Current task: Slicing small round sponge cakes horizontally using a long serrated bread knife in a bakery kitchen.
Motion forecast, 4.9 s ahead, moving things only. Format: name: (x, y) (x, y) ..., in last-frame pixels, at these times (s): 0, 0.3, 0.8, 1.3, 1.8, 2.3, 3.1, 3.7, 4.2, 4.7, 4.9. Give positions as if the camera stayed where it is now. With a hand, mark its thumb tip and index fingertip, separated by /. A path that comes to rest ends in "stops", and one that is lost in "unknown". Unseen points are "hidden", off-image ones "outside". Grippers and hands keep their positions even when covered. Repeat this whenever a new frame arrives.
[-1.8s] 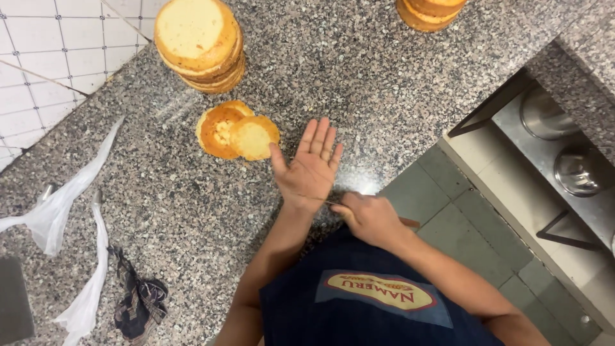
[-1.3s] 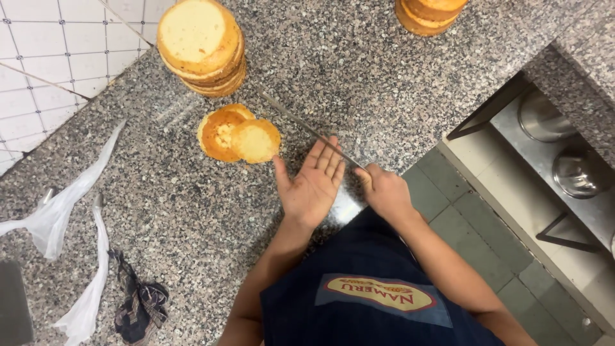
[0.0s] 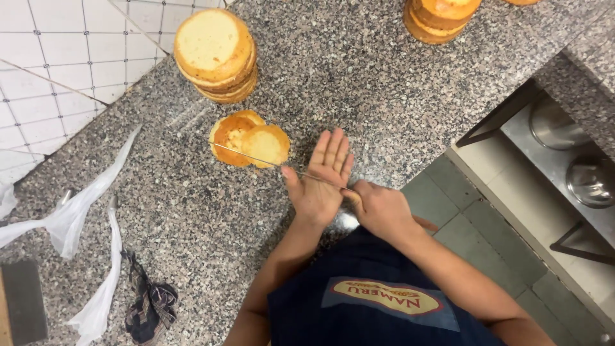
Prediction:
long serrated bread knife: (309, 176) (340, 137) (318, 211) (396, 123) (434, 150) (441, 225) (388, 207) (380, 183) (396, 171) (471, 148) (504, 154)
left hand: (279, 172)/(325, 130) (286, 174)/(345, 153) (319, 174)/(388, 261) (376, 251)/(401, 245) (370, 250)/(387, 243) (373, 236)/(386, 231) (334, 177)/(339, 181) (294, 160)/(296, 162) (271, 155)/(262, 139) (395, 81)/(387, 62) (457, 46)/(448, 1)
right hand: (343, 194)/(359, 196) (371, 169)/(383, 176) (356, 196)/(367, 184) (409, 162)/(402, 169) (434, 166)/(424, 188) (445, 233)/(443, 253) (412, 231)/(421, 246) (398, 210)/(403, 228) (411, 195)/(410, 214) (473, 174)/(466, 188) (501, 173)/(490, 187)

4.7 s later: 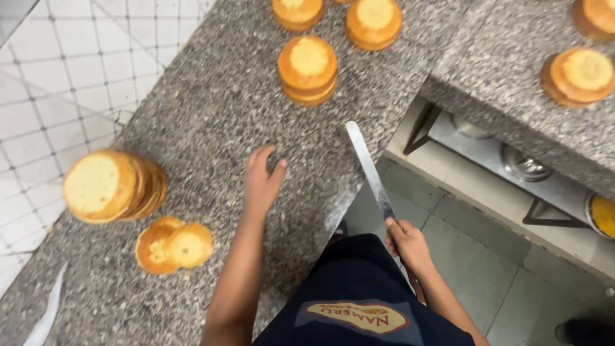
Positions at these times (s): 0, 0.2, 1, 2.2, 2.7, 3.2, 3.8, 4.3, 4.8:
long serrated bread knife: (381, 195) (415, 189) (435, 210) (363, 180) (362, 177) (374, 199) (363, 205) (344, 185) (355, 194)
small round sponge cake: (307, 63) (307, 63) (273, 55) (314, 168) (319, 169) (320, 169) (320, 170) (320, 182) (314, 170)
left hand: (284, 161)/(272, 146) (334, 111)/(310, 78) (272, 40)/(265, 43) (338, 204)/(318, 160) (328, 206)/(317, 158) (329, 204)/(317, 158) (338, 200)/(312, 161) (322, 218)/(305, 169) (341, 203)/(301, 166)
right hand: (389, 220)/(388, 235) (417, 209)/(413, 224) (434, 227)/(428, 239) (376, 198)/(369, 179) (377, 197)/(371, 179) (389, 218)/(381, 200) (378, 224)/(371, 205) (358, 201)/(350, 182) (372, 215)/(365, 196)

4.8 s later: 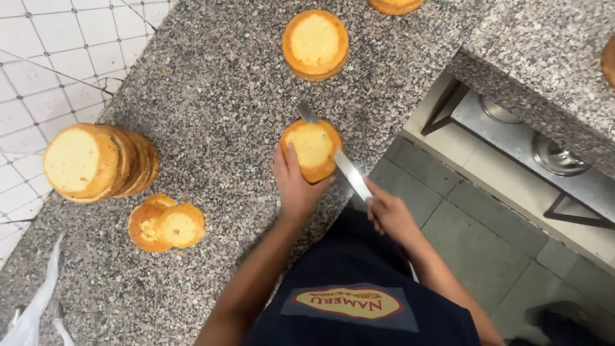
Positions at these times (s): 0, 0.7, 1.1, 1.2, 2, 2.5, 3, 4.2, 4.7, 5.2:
long serrated bread knife: (354, 177) (368, 185) (350, 173) (357, 187) (364, 174) (348, 163) (330, 167) (380, 153) (368, 158) (376, 158)
small round sponge cake: (311, 149) (315, 139) (310, 134) (311, 135) (315, 121) (310, 114) stops
thin round cake top slice: hidden hidden hidden hidden hidden hidden (311, 114) (253, 190) (153, 220) (153, 220)
left hand: (337, 185)/(296, 144) (320, 177)/(302, 129) (326, 168)/(294, 126) (328, 168)/(292, 128) (321, 160)/(294, 108) (324, 151)/(285, 104) (303, 172)/(266, 139) (227, 182)/(240, 171) (205, 184)/(174, 174) (334, 96)/(322, 78)
right hand: (368, 201)/(364, 179) (384, 207)/(378, 187) (365, 195)/(360, 172) (372, 211)/(367, 189) (381, 202)/(376, 181) (359, 183)/(355, 159) (346, 184)/(340, 162) (389, 181)/(389, 158) (377, 185)/(378, 162) (384, 184)/(385, 162)

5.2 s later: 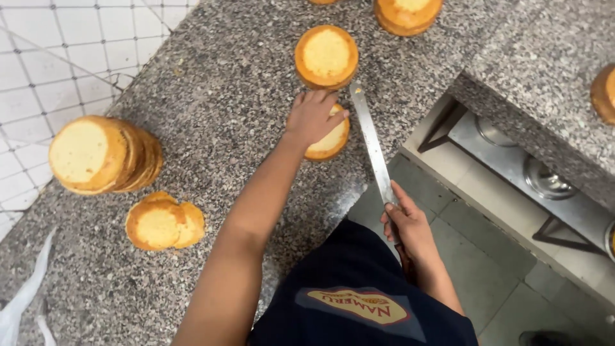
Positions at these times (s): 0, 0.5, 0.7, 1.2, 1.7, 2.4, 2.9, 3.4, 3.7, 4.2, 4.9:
long serrated bread knife: (382, 179) (362, 190) (353, 190) (351, 189) (343, 180) (345, 173) (340, 184) (360, 197) (352, 179) (342, 186) (358, 179)
small round sponge cake: (322, 131) (305, 167) (300, 171) (298, 174) (297, 170) (299, 168) (298, 168) (310, 171) (302, 166) stops
left hand: (345, 115)/(334, 97) (309, 166)/(293, 142) (312, 210)/(307, 166) (306, 211)/(308, 171) (309, 204)/(308, 167) (311, 207)/(310, 167) (311, 202)/(310, 165) (342, 221)/(323, 177) (312, 201)/(310, 161) (313, 197)/(313, 158) (321, 206)/(318, 163)
right hand: (389, 206)/(391, 184) (372, 208)/(370, 190) (365, 209)/(361, 191) (364, 212)/(361, 191) (356, 199)/(351, 179) (359, 194)/(354, 174) (354, 203)/(348, 182) (374, 220)/(369, 200) (367, 201)/(360, 180) (357, 206)/(350, 186) (374, 198)/(367, 178)

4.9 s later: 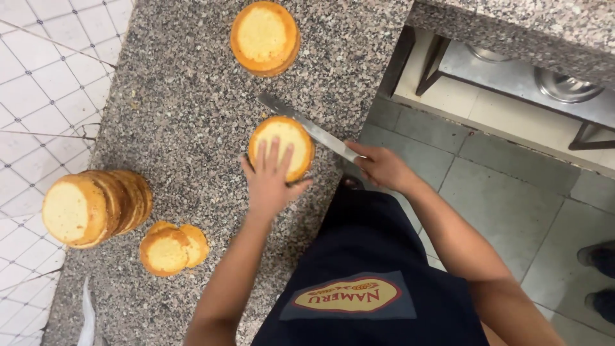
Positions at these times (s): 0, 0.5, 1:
long serrated bread knife: (338, 147) (344, 172) (351, 190)
right hand: (358, 161)/(348, 143) (367, 188)/(355, 170) (373, 208)/(363, 188)

